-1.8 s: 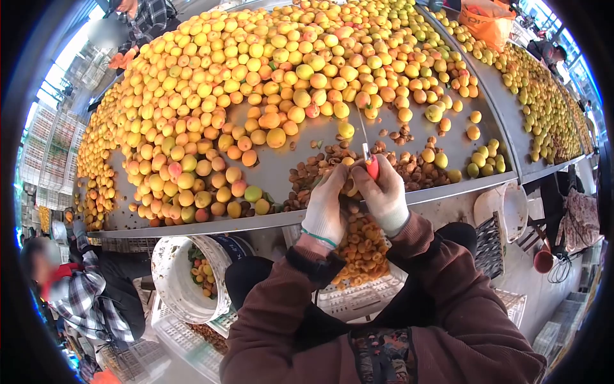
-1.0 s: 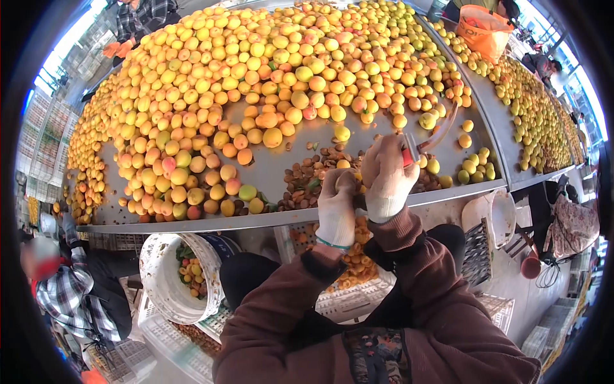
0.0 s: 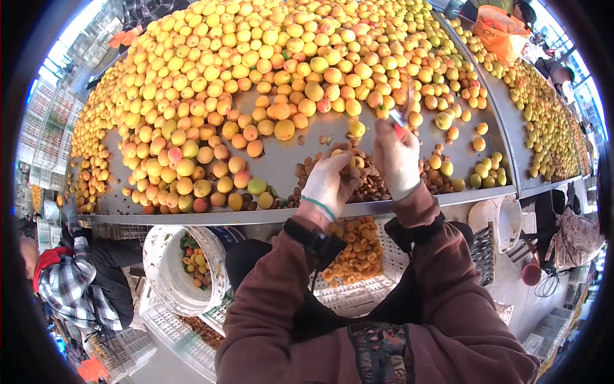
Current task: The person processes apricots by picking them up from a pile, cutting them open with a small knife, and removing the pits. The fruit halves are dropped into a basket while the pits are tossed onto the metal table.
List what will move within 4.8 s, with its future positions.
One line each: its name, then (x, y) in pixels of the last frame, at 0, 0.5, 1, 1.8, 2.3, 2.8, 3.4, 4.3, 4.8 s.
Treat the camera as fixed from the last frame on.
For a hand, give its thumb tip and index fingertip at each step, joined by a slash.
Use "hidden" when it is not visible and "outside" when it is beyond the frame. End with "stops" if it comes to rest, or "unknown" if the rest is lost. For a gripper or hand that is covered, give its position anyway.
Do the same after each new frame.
red-handled curved knife: (400, 120) (376, 145) (400, 147) (377, 125) (361, 135) (383, 169) (379, 171) (433, 153) (502, 148)
yellow apricot: (353, 165) (327, 146) hidden hidden hidden hidden hidden hidden hidden
small green apricot: (257, 186) (257, 186) (282, 179) (331, 165) (340, 152) (355, 168) (366, 172) (418, 180) hidden
left hand: (348, 151)/(351, 149) (340, 147)/(334, 134) (279, 183)/(269, 172) (328, 164)/(331, 159) (334, 156)/(339, 140) (342, 173)/(359, 152) (353, 169)/(368, 153) (416, 196)/(423, 159) (394, 184)/(392, 166)
right hand: (382, 122)/(379, 137) (361, 155)/(365, 158) (385, 159)/(383, 161) (382, 140)/(388, 137) (364, 143)/(372, 134) (386, 185)/(373, 185) (386, 185)/(374, 185) (424, 161)/(408, 156) (502, 157)/(506, 156)

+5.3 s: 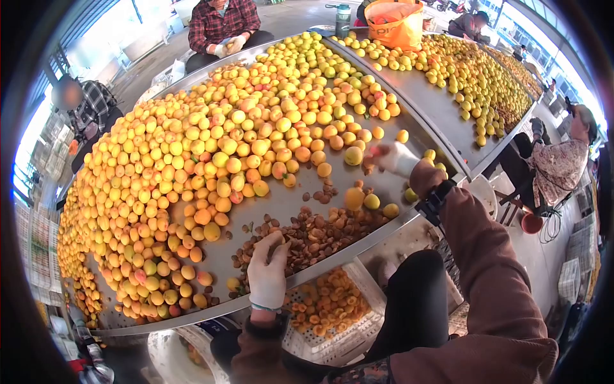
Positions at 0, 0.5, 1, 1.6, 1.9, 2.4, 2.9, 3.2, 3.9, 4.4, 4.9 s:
red-handled curved knife: (372, 154) (358, 121) (321, 161) (291, 229) (287, 240) (282, 253) (278, 253) (271, 253) (268, 262) (269, 260) (271, 258)
large yellow blushed apricot: (353, 156) (353, 156) (353, 156) (299, 236) (264, 247) (276, 254) (271, 253) (268, 254) (255, 254) (259, 249) (250, 243)
orange apricot: (354, 198) (323, 227) stops
right hand: (369, 158)/(373, 156) (353, 126)/(355, 124) (323, 175)/(330, 168) (286, 244)/(290, 238) (289, 256)/(287, 260) (285, 268)/(287, 273) (276, 264)/(278, 264) (276, 264)/(283, 260) (268, 277)/(276, 275) (270, 275)/(276, 270) (274, 271)/(281, 258)

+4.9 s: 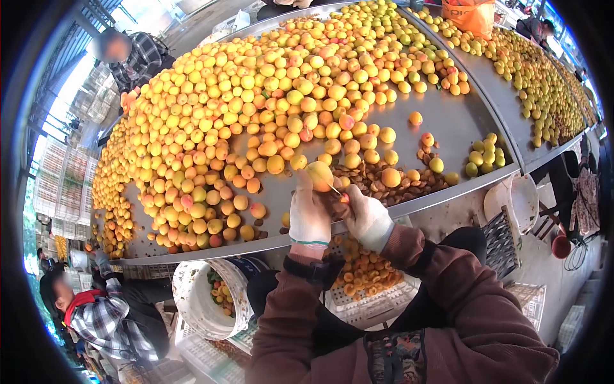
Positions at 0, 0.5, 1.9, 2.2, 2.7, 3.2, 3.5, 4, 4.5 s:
red-handled curved knife: (339, 194) (340, 186) (340, 182) (354, 165) (337, 193) (352, 191) (351, 234) (386, 182) (412, 164)
large yellow blushed apricot: (319, 178) (324, 177) (308, 187) hidden hidden hidden hidden (356, 222) (368, 229)
left hand: (300, 172)/(327, 174) (321, 173)/(324, 165) (287, 177)/(315, 180) (351, 192)/(346, 188) (343, 199)/(346, 194) (353, 203)/(357, 195) (361, 224)/(364, 215) (333, 204)/(357, 204) (351, 204)/(367, 222)
right hand: (340, 207)/(348, 197) (340, 198)/(342, 197) (339, 197)/(348, 192) (349, 179)/(353, 181) (345, 204)/(354, 197) (352, 201)/(360, 199) (350, 229)/(354, 223) (371, 195)/(368, 202) (384, 165)/(384, 195)

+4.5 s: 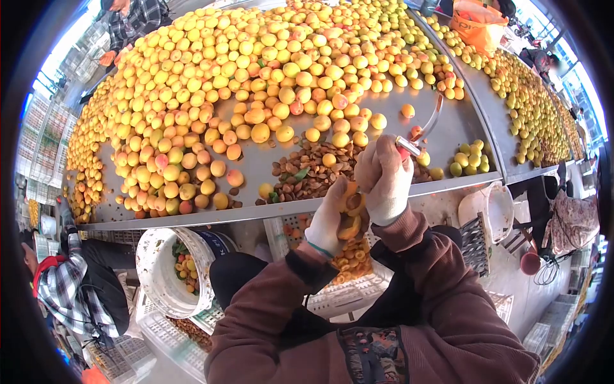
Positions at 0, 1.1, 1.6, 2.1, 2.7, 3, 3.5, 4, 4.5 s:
red-handled curved knife: (413, 142) (335, 236) (337, 241) (329, 188) (321, 201) (349, 164) (347, 168) (384, 129) (355, 155)
large yellow blushed apricot: (351, 209) hidden hidden (325, 209) (325, 218) (329, 181) (314, 173) hidden hidden
orange apricot: (378, 162) (378, 162) (378, 162) (378, 162) (378, 162) (378, 162) (378, 162) (378, 162) (345, 175)
left hand: (340, 178)/(354, 199) (342, 205)/(353, 200) (346, 198)/(354, 194) (306, 163)/(326, 167) (304, 169)/(323, 171) (334, 179)/(326, 156) (308, 163)/(308, 156) (363, 229)/(360, 218) (328, 165)/(352, 168)
right hand: (385, 139)/(381, 169) (324, 224)/(323, 214) (320, 224)/(328, 217) (335, 192)/(333, 173) (329, 207)/(333, 185) (338, 181)/(329, 171) (331, 187)/(326, 178) (379, 141)/(388, 139) (347, 173)/(344, 158)

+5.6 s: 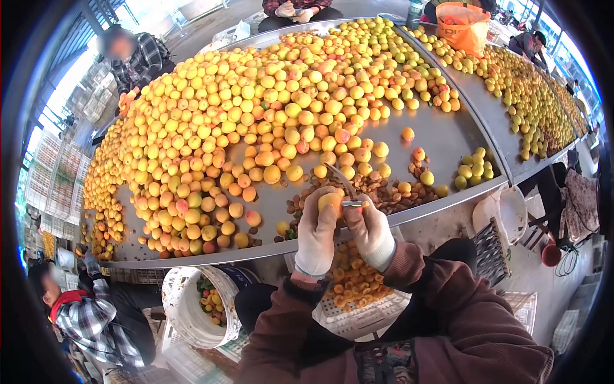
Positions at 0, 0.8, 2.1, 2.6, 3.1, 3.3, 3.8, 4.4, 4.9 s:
red-handled curved knife: (350, 197) (332, 197) (333, 201) (327, 204) (324, 210) (337, 191) (336, 194) (345, 179) (360, 173)
orange apricot: (331, 204) (313, 191) (315, 190) (307, 190) (310, 199) (304, 198) (320, 204) (338, 212) (336, 214)
left hand: (328, 203)/(333, 191) (301, 187)/(319, 178) (317, 198)/(310, 187) (309, 191)/(307, 181) (297, 198)/(314, 194) (297, 199)/(316, 197) (328, 204)/(338, 203) (318, 195)/(339, 200) (318, 199)/(332, 196)
right hand: (349, 208)/(346, 209) (335, 210)/(334, 210) (334, 217)/(343, 206) (328, 219)/(338, 210) (329, 222)/(338, 209) (336, 208)/(344, 201) (338, 205)/(346, 203) (340, 196)/(338, 194) (352, 181)/(353, 189)

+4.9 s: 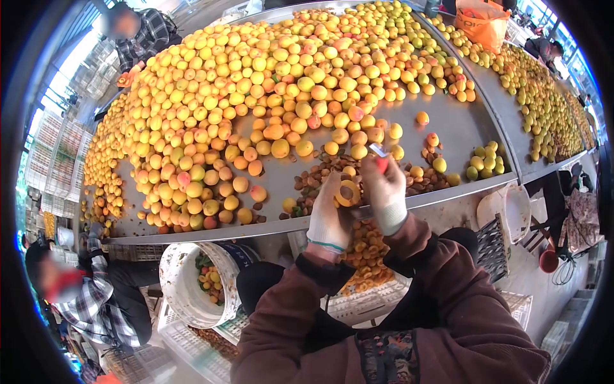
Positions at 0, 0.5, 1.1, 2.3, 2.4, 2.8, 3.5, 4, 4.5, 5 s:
red-handled curved knife: (378, 151) (420, 147) (398, 133) (374, 102) (363, 105) (355, 103) (357, 166) (363, 170) (354, 171) (350, 178)
orange apricot: (347, 193) (364, 200) (342, 192) (324, 179) hidden hidden hidden hidden hidden hidden
left hand: (331, 176)/(345, 174) (365, 190)/(365, 182) (338, 171)/(344, 174) (322, 162)/(329, 162) (360, 191)/(361, 188) (336, 164)/(343, 163) (330, 168)/(345, 159) (335, 168)/(350, 165) (343, 172)/(344, 167) (321, 161)/(337, 157)
right hand: (368, 158)/(369, 167) (390, 140)/(390, 167) (373, 128)/(373, 155) (364, 111)/(369, 114) (358, 114)/(367, 110) (348, 125)/(356, 116) (361, 177)/(350, 180) (365, 181)/(358, 188) (351, 182)/(350, 185) (353, 189)/(350, 194)

